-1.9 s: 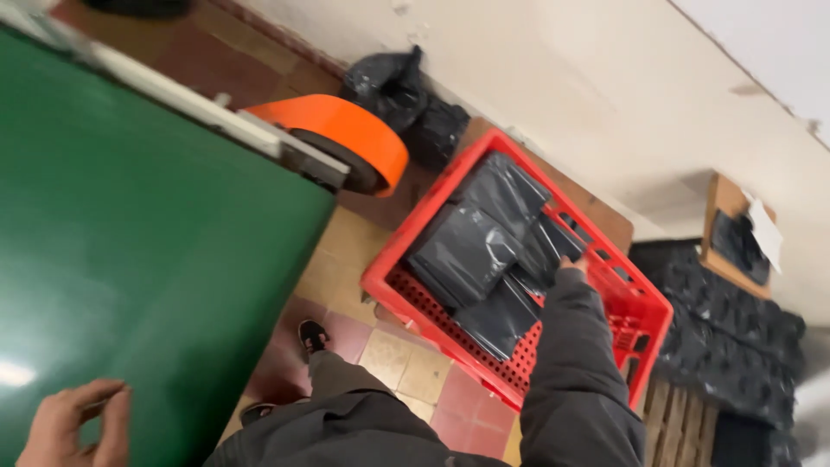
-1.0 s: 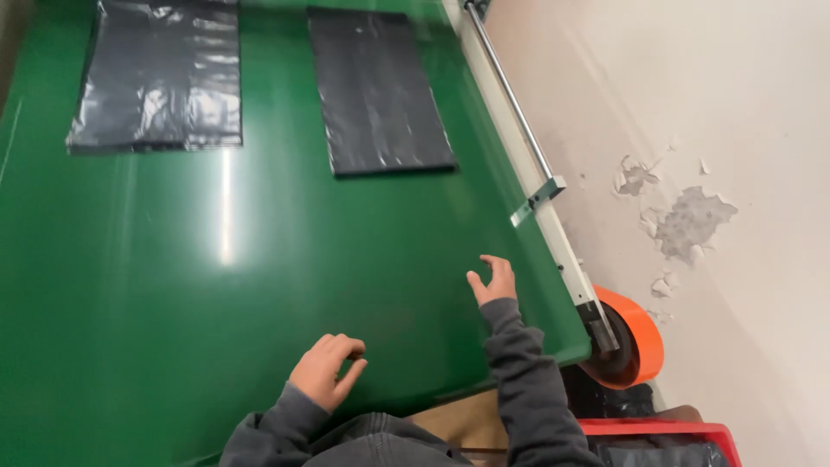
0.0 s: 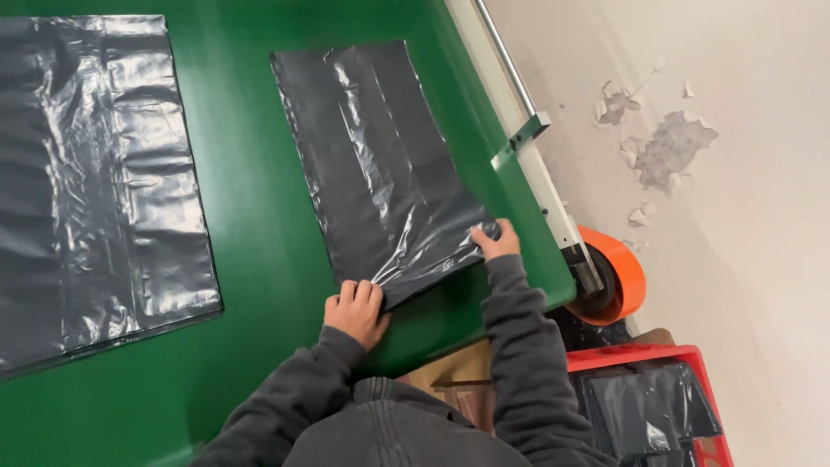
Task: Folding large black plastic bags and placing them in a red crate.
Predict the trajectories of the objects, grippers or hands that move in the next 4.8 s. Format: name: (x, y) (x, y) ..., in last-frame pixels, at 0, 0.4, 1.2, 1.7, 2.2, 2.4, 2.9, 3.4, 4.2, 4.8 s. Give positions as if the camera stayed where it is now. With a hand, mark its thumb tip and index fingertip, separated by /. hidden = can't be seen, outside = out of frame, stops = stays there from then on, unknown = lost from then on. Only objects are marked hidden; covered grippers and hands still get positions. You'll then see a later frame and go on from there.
black plastic bag: (376, 175) (384, 197) (380, 196) (378, 215) (386, 230) (379, 241) (383, 235) (412, 244) (428, 218) (428, 218)
black plastic bag: (97, 188) (97, 188) (97, 188) (97, 188) (97, 188) (97, 188) (97, 188) (97, 188) (111, 191) (210, 265)
left hand: (385, 322)/(375, 289) (319, 321)/(326, 307) (337, 166)/(315, 143) (254, 210)/(309, 209) (342, 291)/(341, 285) (355, 312)/(353, 303) (337, 307)/(333, 300) (373, 222)/(374, 244) (247, 327)/(208, 288) (197, 425)/(199, 401)
right hand: (472, 234)/(486, 219) (530, 281)/(503, 264) (411, 153)/(421, 130) (452, 239)/(445, 230) (386, 293)/(371, 256) (369, 308)/(358, 280) (364, 298)/(353, 266) (440, 271)/(437, 277) (271, 262)/(254, 250) (333, 350)/(327, 341)

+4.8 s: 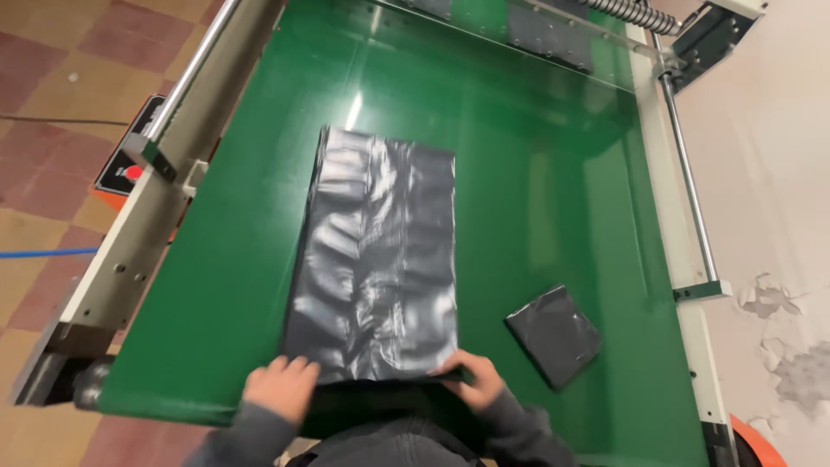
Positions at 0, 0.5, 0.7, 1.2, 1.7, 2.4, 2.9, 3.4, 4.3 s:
black plastic bag: (554, 336) (554, 336) (554, 336) (554, 336) (554, 336) (554, 336) (546, 326) (538, 316) (591, 462)
black plastic bag: (379, 259) (404, 243) (398, 240) (394, 240) (394, 260) (428, 284) (536, 302) (530, 305) (599, 451)
left hand: (306, 385)/(315, 365) (350, 168)/(342, 165) (342, 162)/(330, 158) (340, 191)/(371, 209) (345, 296)/(344, 256) (415, 260)/(397, 254) (523, 277)/(513, 269) (531, 281)/(518, 263) (630, 445)/(658, 417)
right hand: (443, 382)/(443, 372) (480, 198)/(486, 186) (453, 176)/(463, 160) (445, 194)/(446, 184) (451, 291)/(445, 275) (448, 299)/(439, 291) (547, 313)/(578, 314) (548, 315)/(582, 306) outside/(626, 454)

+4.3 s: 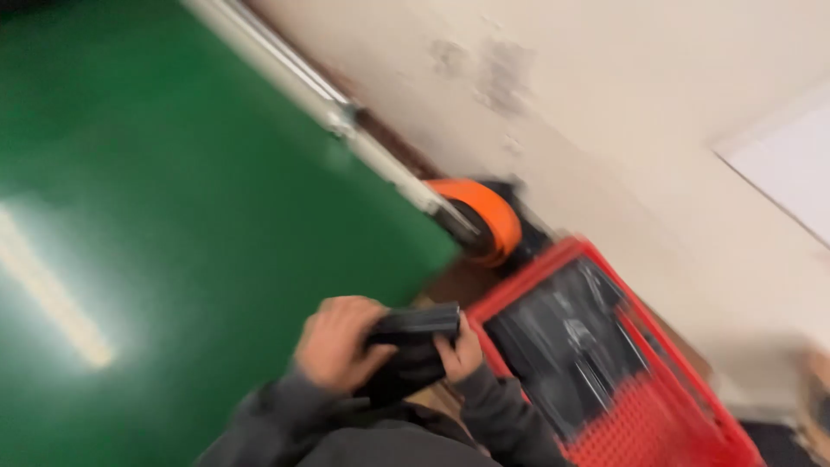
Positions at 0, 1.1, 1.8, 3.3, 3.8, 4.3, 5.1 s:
black plastic bag: hidden (152, 198) (240, 244) (211, 271) (214, 310) (216, 311) (268, 298)
left hand: (388, 350)/(380, 312) (312, 405)/(303, 389) (324, 399)/(290, 355) (191, 271)/(198, 261) (115, 349)/(178, 314) (212, 385)/(209, 372) (234, 321)/(203, 320)
right hand: (440, 334)/(442, 310) (618, 295)/(623, 289) (378, 268)/(401, 243) (246, 210)/(245, 198) (304, 300)/(285, 297) (265, 357)/(226, 334) (343, 271)/(342, 265)

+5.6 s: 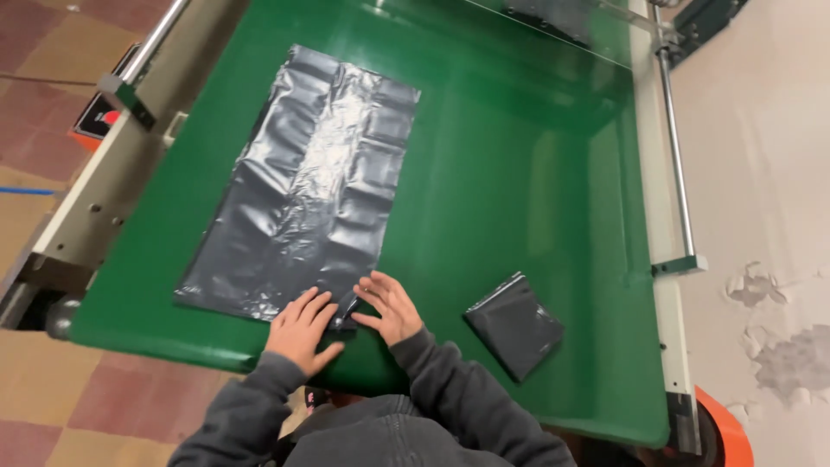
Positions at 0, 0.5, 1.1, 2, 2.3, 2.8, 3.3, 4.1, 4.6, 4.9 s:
black plastic bag: (515, 326) (515, 326) (515, 326) (515, 326) (515, 326) (515, 326) (515, 326) (502, 320) (578, 443) outside
black plastic bag: (309, 195) (345, 237) (382, 235) (357, 251) (362, 247) (391, 279) (407, 289) (499, 309) (585, 438) outside
left hand: (339, 353)/(335, 303) (268, 362)/(279, 339) (335, 150)/(326, 143) (270, 205)/(293, 206) (298, 275)/(303, 264) (365, 245)/(354, 252) (392, 260)/(388, 249) (495, 288)/(485, 264) (581, 410)/(616, 403) (491, 368)/(503, 354)
right hand: (391, 295)/(376, 275) (396, 363)/(393, 350) (443, 186)/(454, 179) (410, 275)/(401, 262) (377, 289)/(370, 252) (404, 307)/(401, 310) (418, 311)/(437, 302) (524, 319)/(568, 303) outside outside

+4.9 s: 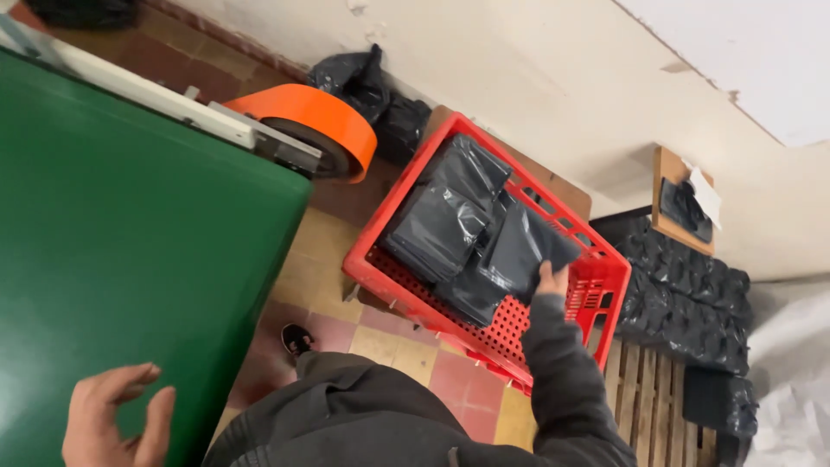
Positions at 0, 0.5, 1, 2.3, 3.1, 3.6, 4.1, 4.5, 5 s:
black plastic bag: (525, 256) (485, 276) hidden hidden hidden hidden hidden hidden hidden
black plastic bag: (525, 250) (485, 272) hidden hidden hidden hidden hidden hidden hidden
black plastic bag: hidden hidden outside outside (72, 270) (5, 289) (28, 334) (38, 334) (30, 335)
left hand: (170, 390)/(149, 376) (182, 372)/(165, 355) (158, 432)/(144, 428) (147, 376)/(126, 360) outside outside outside (120, 389)/(111, 385) (100, 389)/(93, 393)
right hand: (546, 259)/(558, 244) (520, 279)/(534, 278) (242, 223)/(236, 204) (183, 199)/(174, 158) (101, 129)/(133, 153) (42, 182)/(24, 165) (164, 273)/(134, 278) (133, 369)/(71, 360) (113, 378)/(54, 367)

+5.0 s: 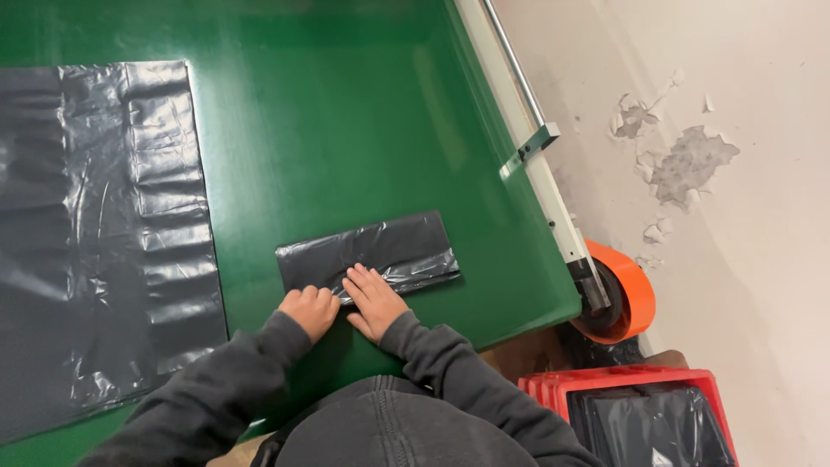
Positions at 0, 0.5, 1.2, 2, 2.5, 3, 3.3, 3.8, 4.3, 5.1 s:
black plastic bag: (368, 258) (402, 265) stops
black plastic bag: (104, 240) (104, 240) (146, 251) (227, 277) (252, 258) (238, 284) (227, 308) (285, 322) (297, 290) (396, 255)
left hand: (327, 311)/(323, 310) (374, 259)/(361, 260) (249, 396)/(211, 357) (126, 356)/(123, 342) (111, 210)/(90, 208) (75, 293)/(138, 273) (121, 368)/(63, 335) (250, 337)/(257, 336) (248, 287)/(220, 282) (382, 237)/(360, 222)
right hand: (352, 316)/(345, 281) (420, 285)/(411, 277) (275, 321)/(253, 304) (326, 277)/(325, 266) (244, 180)/(241, 150) (255, 266)/(240, 262) (275, 315)/(260, 312) (286, 380)/(255, 374) (311, 310)/(309, 304) (427, 246)/(456, 225)

